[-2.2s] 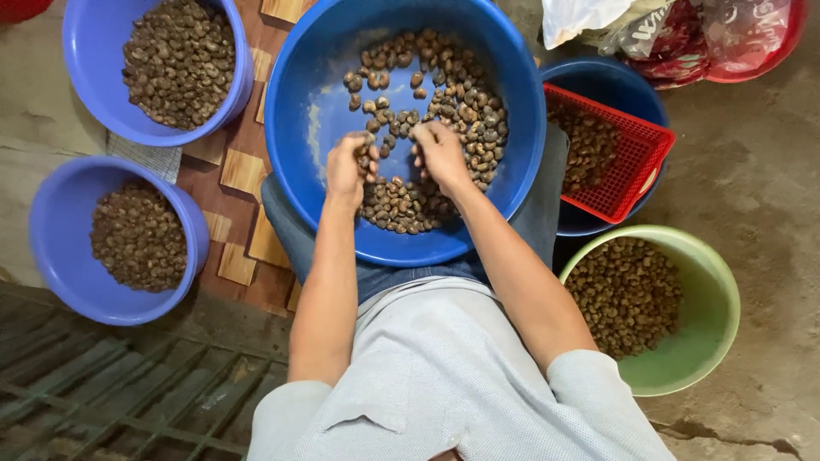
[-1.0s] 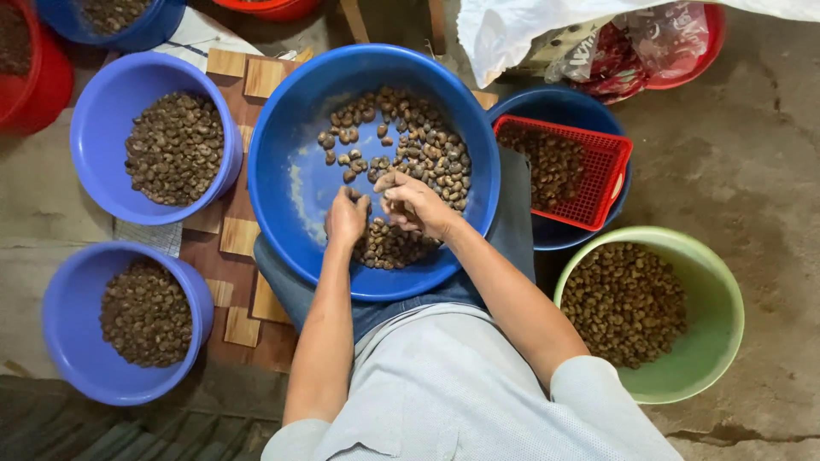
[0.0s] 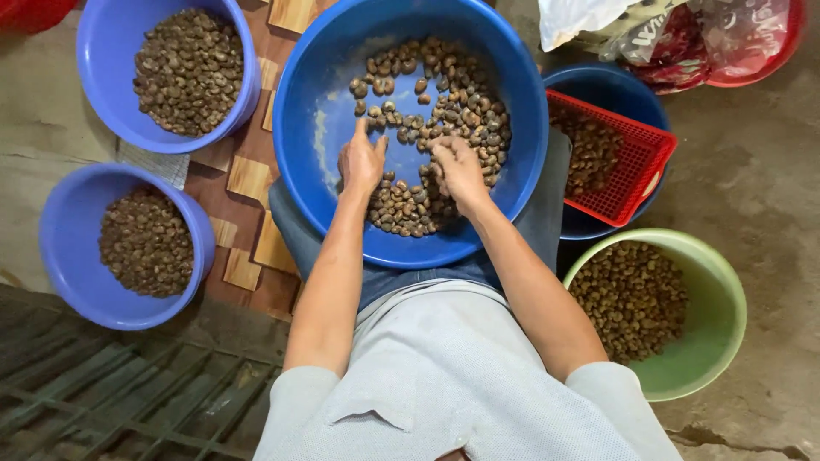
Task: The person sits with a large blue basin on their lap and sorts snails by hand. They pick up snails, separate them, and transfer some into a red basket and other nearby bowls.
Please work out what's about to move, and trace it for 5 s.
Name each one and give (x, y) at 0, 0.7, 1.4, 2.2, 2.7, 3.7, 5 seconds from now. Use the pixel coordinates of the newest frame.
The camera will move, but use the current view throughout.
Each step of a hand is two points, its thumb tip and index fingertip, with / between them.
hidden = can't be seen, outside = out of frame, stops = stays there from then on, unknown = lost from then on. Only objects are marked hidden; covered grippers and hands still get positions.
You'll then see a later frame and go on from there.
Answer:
handful of snails: hidden hidden (374, 171) (410, 170) (416, 172) (587, 184) hidden
left hand: (385, 140)/(376, 127) (378, 135)/(367, 124) (376, 140)/(373, 146) (416, 157)/(413, 158) (410, 156)/(413, 147) (456, 259)/(451, 239) (479, 266)/(479, 242)
right hand: (439, 146)/(430, 144) (420, 166)/(417, 161) (399, 153)/(408, 138) (407, 138)/(399, 152) (415, 129)/(404, 145) (618, 163)/(600, 164) (614, 142)/(607, 130)

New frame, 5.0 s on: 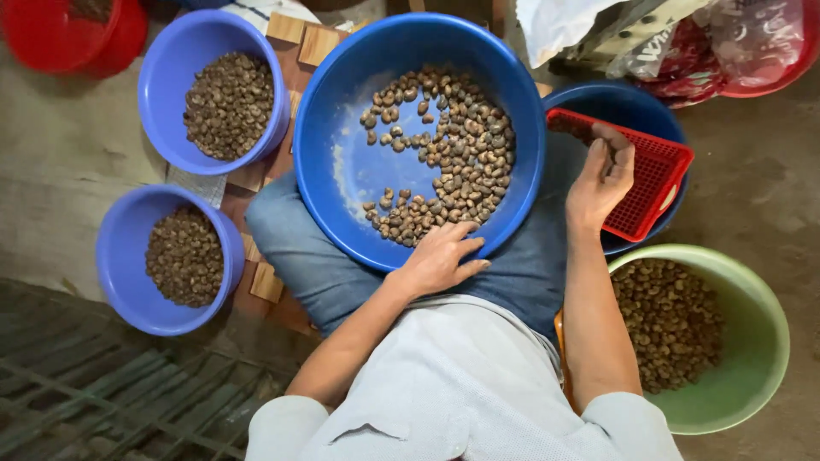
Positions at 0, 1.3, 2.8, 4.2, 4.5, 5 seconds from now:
handful of snails: hidden hidden (369, 166) (390, 166) (388, 168) (383, 171)
left hand: (482, 265)/(482, 243) (375, 161)/(376, 154) (359, 140)/(374, 145) (395, 160)/(396, 154) (406, 166)/(402, 157) (376, 151)/(391, 148)
right hand: (603, 140)/(597, 130) (418, 165)/(417, 152) (420, 158)/(421, 160) (436, 155)/(436, 161) (432, 161)/(434, 163) (428, 178)/(428, 167)

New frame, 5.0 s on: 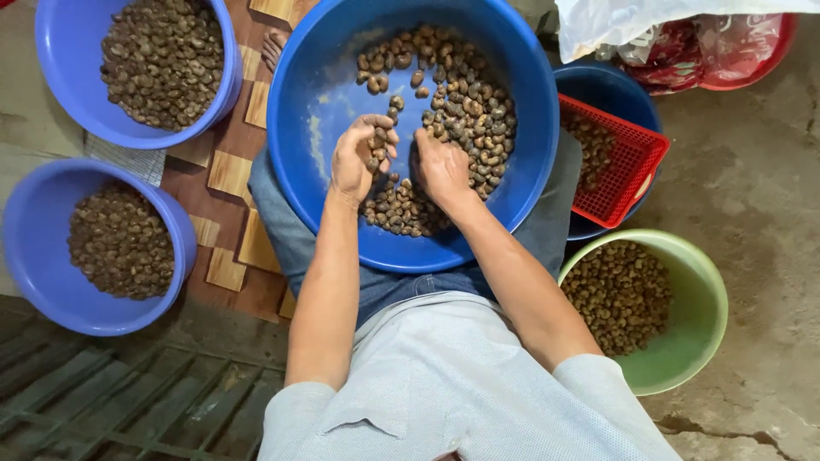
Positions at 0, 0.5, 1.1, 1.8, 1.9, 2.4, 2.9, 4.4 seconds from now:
large blue basin: (413, 125) (413, 125) (413, 125) (413, 125) (413, 125) (413, 125) (413, 125) (389, 132)
handful of snails: (377, 147) (377, 132) (381, 130) (390, 157) (395, 158) (390, 161) (376, 171) (578, 195)
left hand: (371, 124)/(386, 122) (383, 120)/(381, 114) (391, 123)/(383, 124) (409, 159)/(400, 158) (411, 165)/(400, 165) (411, 159)/(403, 162) (376, 142)/(377, 148) (263, 146)/(245, 123)
right hand: (420, 155)/(421, 143) (430, 135)/(430, 137) (426, 162)/(430, 153) (455, 111)/(452, 125) (469, 111)/(463, 131) (427, 145)/(439, 136) (402, 151)/(407, 160) (603, 179)/(592, 184)

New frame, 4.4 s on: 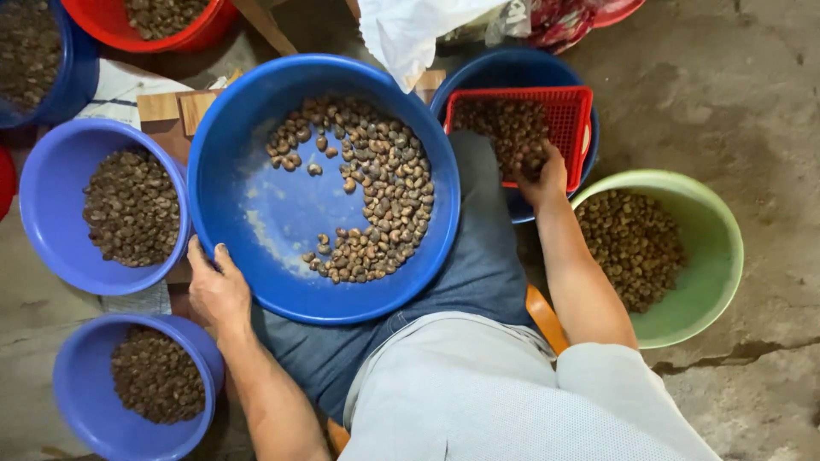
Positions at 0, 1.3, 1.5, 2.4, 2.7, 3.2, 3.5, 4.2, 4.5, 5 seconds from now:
large blue basin: (324, 188) (341, 182) (344, 179) (330, 183) stops
handful of snails: hidden hidden hidden hidden hidden hidden (347, 201) (355, 213) (377, 222) (373, 222)
left hand: (221, 248)/(198, 236) (347, 313)/(349, 316) (336, 307)/(338, 307) (351, 208)/(351, 201) (387, 216)/(380, 209) (390, 221)/(383, 217) (368, 198)/(362, 205) (357, 194)/(360, 193) (384, 219)/(387, 227) (399, 237)/(392, 233)
right hand: (547, 139)/(540, 147) (437, 158)/(461, 128) (439, 154)/(453, 121) (384, 188)/(374, 164) (406, 214)/(402, 193) (398, 208)/(395, 202) (403, 213)/(394, 204) (405, 222)/(403, 204) (388, 190)/(385, 184) (379, 164)/(388, 176)

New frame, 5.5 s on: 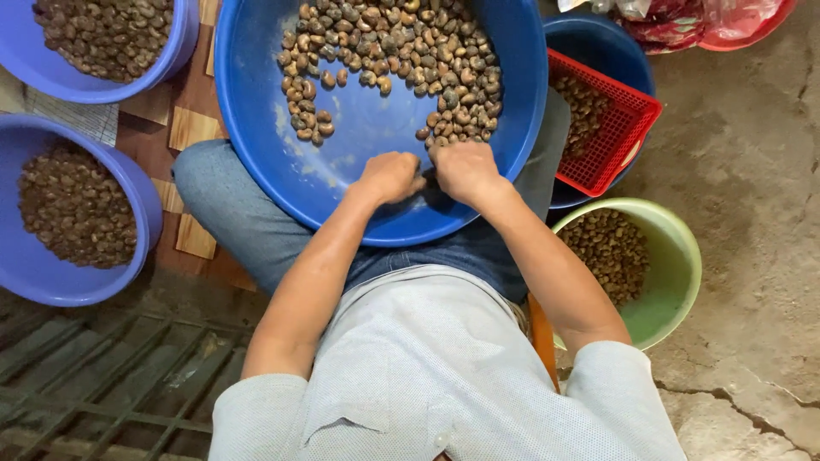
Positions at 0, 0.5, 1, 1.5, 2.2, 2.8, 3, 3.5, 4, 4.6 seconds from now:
handful of snails: (402, 149) (403, 148) (408, 140) (399, 133) (385, 123) (386, 127) (390, 132) (397, 144) (404, 154) (379, 121)
left hand: (421, 183)/(406, 180) (412, 127)/(413, 136) (429, 128)/(423, 135) (418, 143)/(411, 129) (400, 98)/(397, 95) (401, 106)/(411, 98) (427, 148)/(429, 148) (425, 191)/(420, 183) (414, 166)/(406, 167) (379, 91)/(386, 92)
right hand: (444, 166)/(443, 166) (433, 174)/(444, 157) (472, 81)/(468, 106) (441, 117)/(445, 113) (430, 135)/(436, 126) (476, 75)/(463, 94) (484, 68)/(478, 104) (434, 137)/(440, 129) (439, 147)/(433, 140) (408, 129)/(408, 141)

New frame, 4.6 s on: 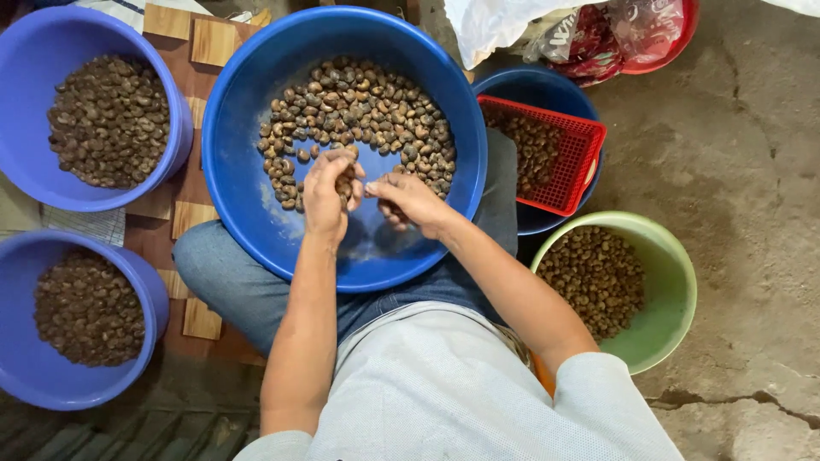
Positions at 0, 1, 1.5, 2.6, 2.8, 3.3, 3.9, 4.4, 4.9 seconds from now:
handful of snails: (346, 183) (422, 180) (549, 164) hidden hidden hidden hidden hidden hidden
left hand: (342, 159)/(349, 158) (339, 168)/(345, 173) (304, 192)/(309, 197) (263, 188)/(255, 173) (260, 187)/(257, 172) (285, 192)/(290, 183) (313, 183)/(305, 175) (306, 181)/(314, 185) (324, 196)/(311, 194)
right hand: (372, 185)/(376, 195) (425, 131)/(413, 159) (582, 129)/(562, 141) (335, 212)/(316, 195) (303, 230)/(280, 217) (352, 174)/(349, 162) (331, 180)/(331, 179) (336, 189)/(343, 179) (341, 162)/(335, 156)

